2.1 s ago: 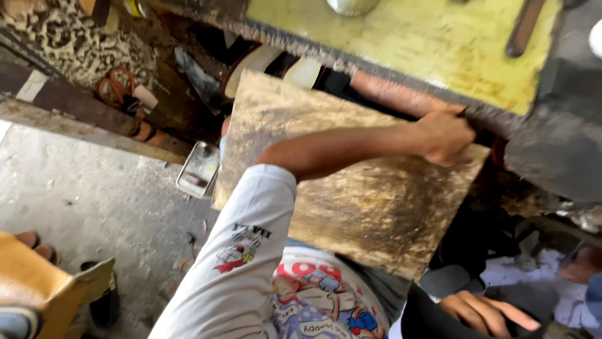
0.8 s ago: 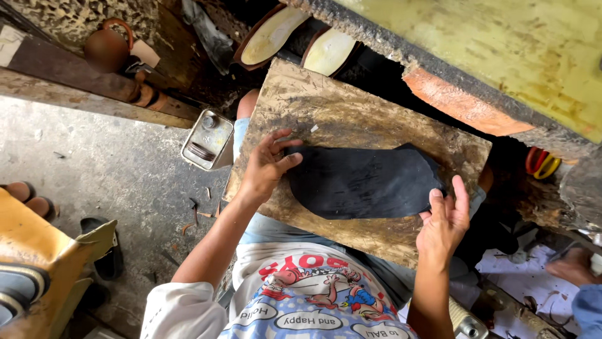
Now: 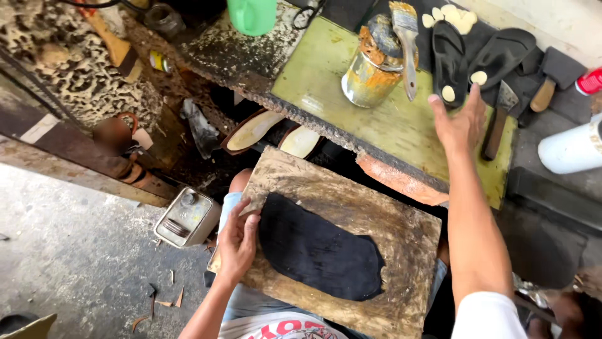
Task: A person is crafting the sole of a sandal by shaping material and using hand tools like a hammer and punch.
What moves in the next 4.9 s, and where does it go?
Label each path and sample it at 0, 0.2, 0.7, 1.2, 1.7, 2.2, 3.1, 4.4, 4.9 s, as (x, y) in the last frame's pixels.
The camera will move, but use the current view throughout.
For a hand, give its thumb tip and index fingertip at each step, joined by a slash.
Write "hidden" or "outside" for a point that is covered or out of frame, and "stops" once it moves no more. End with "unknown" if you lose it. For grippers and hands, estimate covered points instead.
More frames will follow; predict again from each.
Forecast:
black perforated sandal sole: (449, 62) (448, 70) (492, 137) (349, 236) (321, 256) (314, 296) (313, 253) (306, 245) (308, 243)
left hand: (252, 217)/(249, 200) (248, 215)/(245, 198) (251, 220)/(252, 206) (322, 220)/(318, 191) (274, 247)/(269, 213) (246, 303)/(248, 285) (259, 233)/(262, 230) (253, 220)/(256, 219) (257, 222)/(257, 220)
right hand: (435, 102)/(472, 90) (433, 102)/(460, 93) (460, 193)/(516, 190) (360, 301)/(415, 285) (363, 326)/(366, 299) (354, 332)/(366, 291) (342, 293)/(362, 257) (334, 284)/(354, 251) (334, 282)/(353, 248)

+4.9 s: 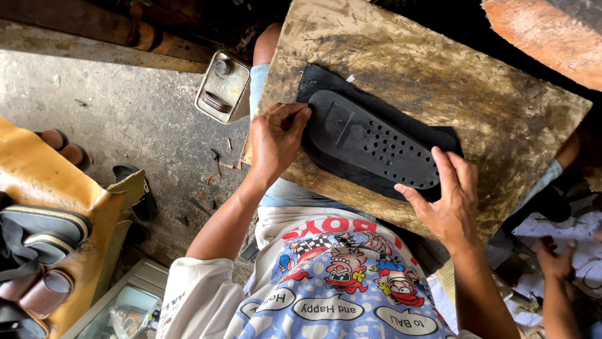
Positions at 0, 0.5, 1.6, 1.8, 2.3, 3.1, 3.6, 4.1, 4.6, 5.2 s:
black leather piece: (386, 121) (386, 121) (379, 179) (388, 188) (397, 170) (389, 179) (395, 183) (395, 186) (396, 178) (379, 173)
black perforated sandal sole: (373, 141) (385, 144) hidden hidden hidden (391, 160) (403, 165) hidden hidden (397, 163)
left hand: (304, 109)/(305, 106) (322, 136)/(322, 135) (408, 144)/(417, 148) (418, 137)/(430, 163) (401, 227)/(402, 184) (406, 225)/(409, 190) (409, 232)/(409, 201) (368, 190)/(387, 158) (370, 175)/(393, 114) (399, 205)/(400, 189)
right hand: (400, 186)/(435, 149) (497, 169)/(509, 157) (395, 242)/(395, 192) (481, 196)/(507, 154) (456, 165)/(474, 147) (424, 189)/(409, 182) (430, 203)/(421, 190) (409, 200)/(423, 178) (431, 202)/(420, 174) (404, 189)/(404, 188)

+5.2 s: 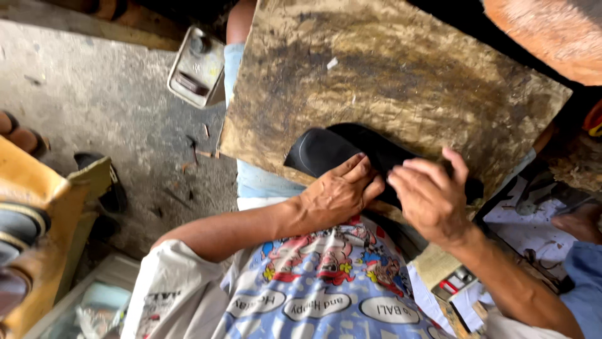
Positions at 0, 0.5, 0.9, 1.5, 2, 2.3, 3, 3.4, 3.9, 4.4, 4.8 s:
black leather piece: (362, 162) (353, 163) (354, 168) (357, 168) (355, 169) (357, 170) (371, 165) (372, 159) (368, 160) (387, 164) (408, 174)
left hand: (382, 194)/(383, 179) (375, 193)/(378, 165) (369, 192)/(370, 177) (374, 194)/(372, 172) (372, 195)/(370, 173) (372, 195)/(370, 172) (373, 206)/(372, 166) (364, 203)/(359, 186) (363, 204)/(360, 184) (381, 209)/(389, 168) (402, 166)/(416, 132)
right hand: (387, 179)/(387, 178) (384, 192)/(383, 180) (380, 193)/(386, 148) (406, 168)/(424, 156) (391, 149)/(397, 129) (409, 167)/(409, 156) (410, 163)/(418, 162) (397, 186)/(387, 155) (386, 174)/(378, 145) (420, 156)/(438, 131) (442, 187)/(458, 167)

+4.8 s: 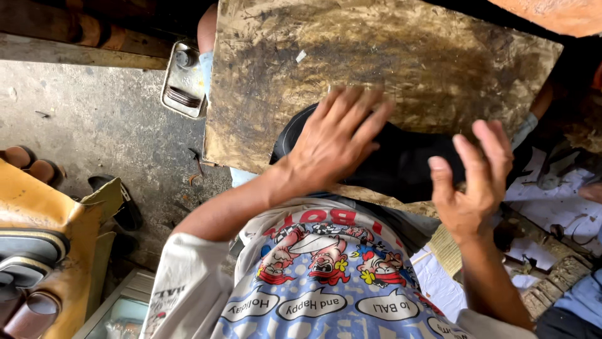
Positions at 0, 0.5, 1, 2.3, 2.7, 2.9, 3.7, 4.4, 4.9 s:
black leather piece: (390, 158) (402, 91) (371, 112) (393, 133) (388, 126) (392, 131) (370, 136) (384, 145) (394, 148)
left hand: (385, 150)/(391, 113) (363, 122)/(352, 120) (328, 129)/(326, 112) (339, 97)/(338, 85) (323, 113)/(315, 101) (330, 122)/(325, 127) (297, 112)/(289, 84) (377, 196)/(362, 148) (379, 187)/(366, 153)
right hand: (425, 167)/(440, 144) (501, 194)/(519, 179) (379, 157)/(370, 127) (365, 141)/(353, 109) (390, 156)/(378, 125) (382, 161)/(370, 132) (350, 160)/(334, 140) (346, 104)/(350, 75) (360, 163)/(356, 146)

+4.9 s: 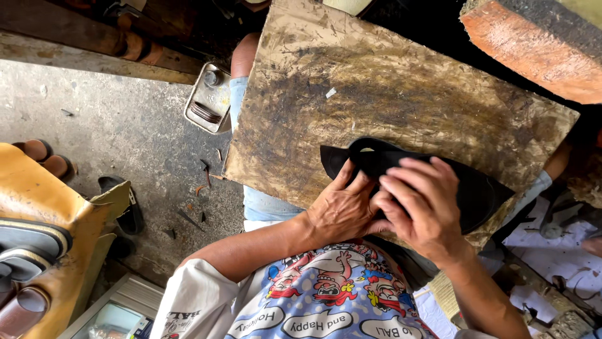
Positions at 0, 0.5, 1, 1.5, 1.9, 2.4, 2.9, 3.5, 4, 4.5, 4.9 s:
black leather piece: (414, 188) (406, 179) (403, 176) (405, 180) (399, 182) (384, 180) (399, 186) (421, 187) (446, 171) (430, 169) (435, 172)
left hand: (394, 223)/(384, 188) (352, 156)/(329, 111) (324, 164)/(314, 123) (310, 171)/(322, 132) (308, 167)/(325, 134) (348, 181)/(335, 131) (363, 152)/(354, 132) (362, 152)/(338, 154) (346, 198)/(336, 203) (382, 235)/(389, 186) (418, 234)/(432, 160)
right hand: (381, 200)/(378, 183) (393, 185)/(387, 158) (379, 176)/(369, 154) (375, 181)/(364, 158) (379, 182)/(373, 156) (367, 175)/(357, 151) (366, 144)/(371, 111) (489, 242)/(512, 233) (430, 240)/(408, 225) (428, 208)/(412, 225) (416, 208)/(410, 222)

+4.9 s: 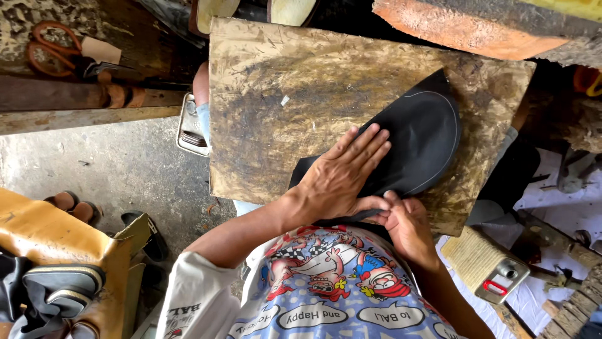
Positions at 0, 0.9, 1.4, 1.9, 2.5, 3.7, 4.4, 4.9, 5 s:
black leather piece: (395, 155) (368, 146) (344, 144) (340, 140) (332, 143) (333, 155) (333, 165) (315, 182) (317, 186)
left hand: (386, 216)/(385, 145) (344, 190)/(341, 157) (346, 184)/(344, 170) (342, 180)/(339, 169) (342, 183)/(338, 173) (318, 174)/(312, 160) (338, 140)/(317, 125) (310, 142)/(299, 93) (309, 137)/(298, 95)
right hand: (389, 192)/(387, 206) (394, 178)/(408, 160) (372, 185)/(366, 160) (368, 170)/(364, 145) (339, 165)/(325, 145) (351, 149)/(343, 123) (341, 110)/(352, 102) (318, 153)/(310, 145) (325, 138)/(314, 131)

